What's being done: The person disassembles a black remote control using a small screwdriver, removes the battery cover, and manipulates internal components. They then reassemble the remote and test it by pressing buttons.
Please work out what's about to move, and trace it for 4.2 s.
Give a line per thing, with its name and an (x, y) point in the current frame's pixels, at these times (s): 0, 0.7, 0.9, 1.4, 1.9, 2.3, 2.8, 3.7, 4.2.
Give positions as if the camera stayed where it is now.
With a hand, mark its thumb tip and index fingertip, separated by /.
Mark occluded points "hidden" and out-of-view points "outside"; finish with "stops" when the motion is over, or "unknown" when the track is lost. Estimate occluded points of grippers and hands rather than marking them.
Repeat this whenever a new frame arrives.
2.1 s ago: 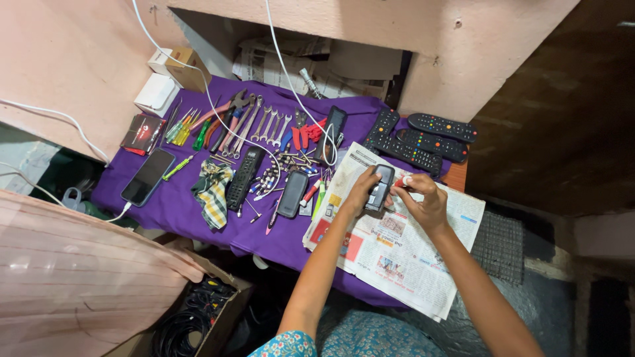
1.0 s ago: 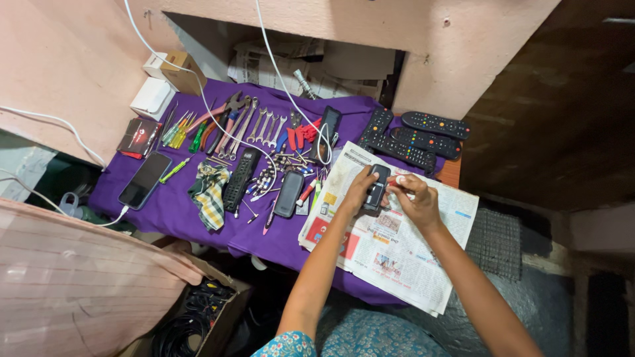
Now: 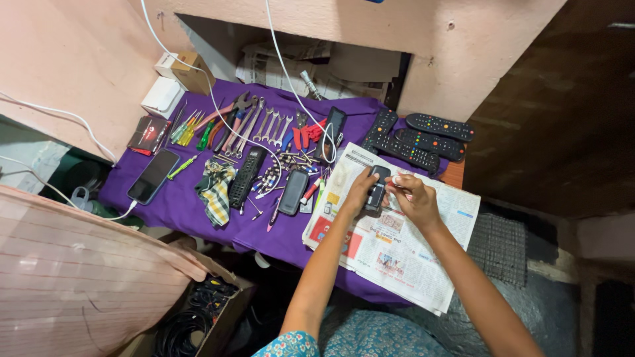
right hand: (389, 188)/(400, 179) (389, 185)/(402, 177) (388, 185)/(402, 177) (390, 186)/(407, 178) (390, 191)/(400, 184) (384, 190)/(404, 183) (393, 186)/(407, 179) (395, 184)/(406, 174) (399, 197)/(385, 185)

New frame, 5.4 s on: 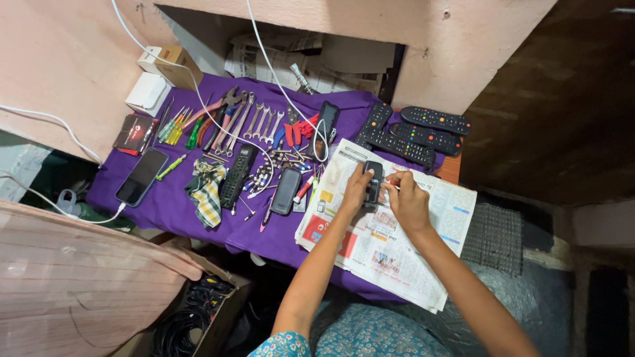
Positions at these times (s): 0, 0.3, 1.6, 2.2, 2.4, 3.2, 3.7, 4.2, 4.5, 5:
small red screwdriver with white cap: (389, 183) (400, 179) (392, 191) (390, 188) (390, 190) (403, 189) (398, 187) stops
left hand: (372, 171)/(373, 170) (374, 173)/(372, 171) (376, 172)/(373, 171) (377, 175)/(373, 175) (377, 175)/(374, 174) (388, 191)/(374, 171) (391, 211)/(378, 183) stops
right hand: (385, 183)/(397, 179) (391, 185)/(407, 172) (390, 196)/(405, 191) (391, 193)/(404, 192) (390, 191)/(407, 190) (399, 190)/(401, 182) (400, 187)/(400, 181) (393, 199)/(397, 189) (392, 194)/(403, 181) (389, 199)/(397, 184)

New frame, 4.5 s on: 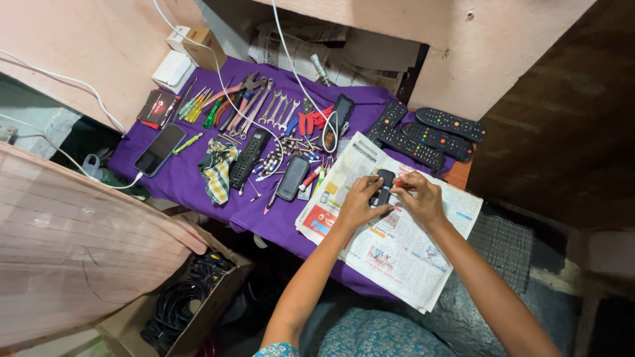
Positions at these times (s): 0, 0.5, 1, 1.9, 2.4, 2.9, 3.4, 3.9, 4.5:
left hand: (389, 208)/(381, 180) (389, 208)/(381, 182) (389, 210)/(381, 182) (405, 191)/(397, 184) (405, 184)/(398, 181) (405, 188)/(416, 176) (401, 188)/(419, 177) (405, 184)/(406, 170) (399, 186)/(414, 169)
right hand: (392, 191)/(404, 178) (388, 195)/(397, 180) (390, 195)/(396, 183) (407, 199)/(407, 173) (378, 217)/(405, 171) (389, 208)/(401, 183) (385, 210)/(403, 175) (384, 214)/(401, 176) (385, 206)/(402, 177)

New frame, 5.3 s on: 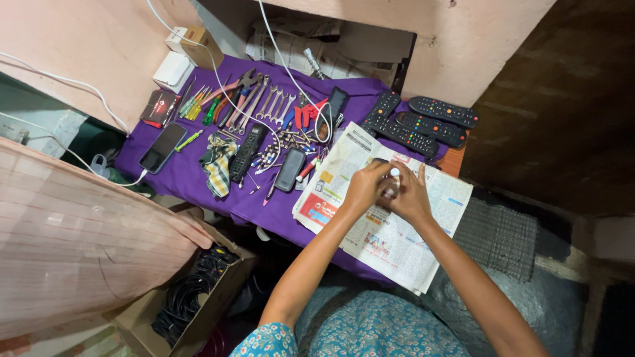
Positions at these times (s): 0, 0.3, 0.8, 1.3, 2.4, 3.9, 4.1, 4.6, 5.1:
small red screwdriver with white cap: (393, 176) (391, 173) (350, 158) (395, 165) (412, 165) (404, 170) (403, 167) (400, 165) (397, 165)
left hand: (391, 180)/(392, 168) (385, 178)/(391, 163) (356, 164)/(355, 157) (389, 174)/(391, 160) (386, 197)/(374, 173) (387, 196)/(375, 173) (387, 195)/(376, 172) (388, 194)/(375, 174) (388, 190)/(376, 169)
right hand: (373, 203)/(395, 162) (372, 201)/(393, 161) (369, 202)/(393, 161) (399, 170)/(406, 150) (412, 168)/(420, 163) (410, 172)/(410, 167) (409, 169)/(409, 165) (403, 167)/(404, 163) (400, 175)/(408, 163)

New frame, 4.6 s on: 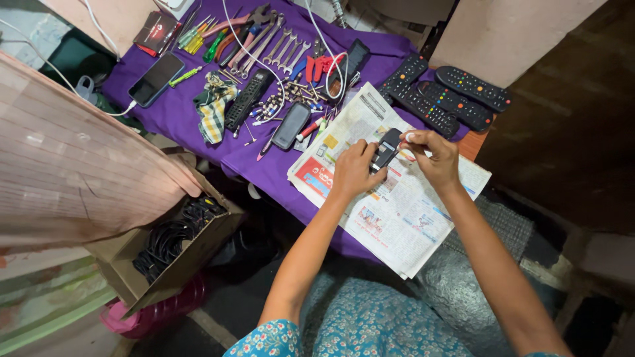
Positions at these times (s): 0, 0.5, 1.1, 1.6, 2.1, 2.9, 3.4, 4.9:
right hand: (408, 142)/(410, 138) (402, 150)/(414, 138) (386, 147)/(406, 144) (395, 152)/(402, 140) (387, 151)/(404, 138) (392, 149)/(412, 134) (397, 147)/(409, 135) (392, 149)/(401, 138)

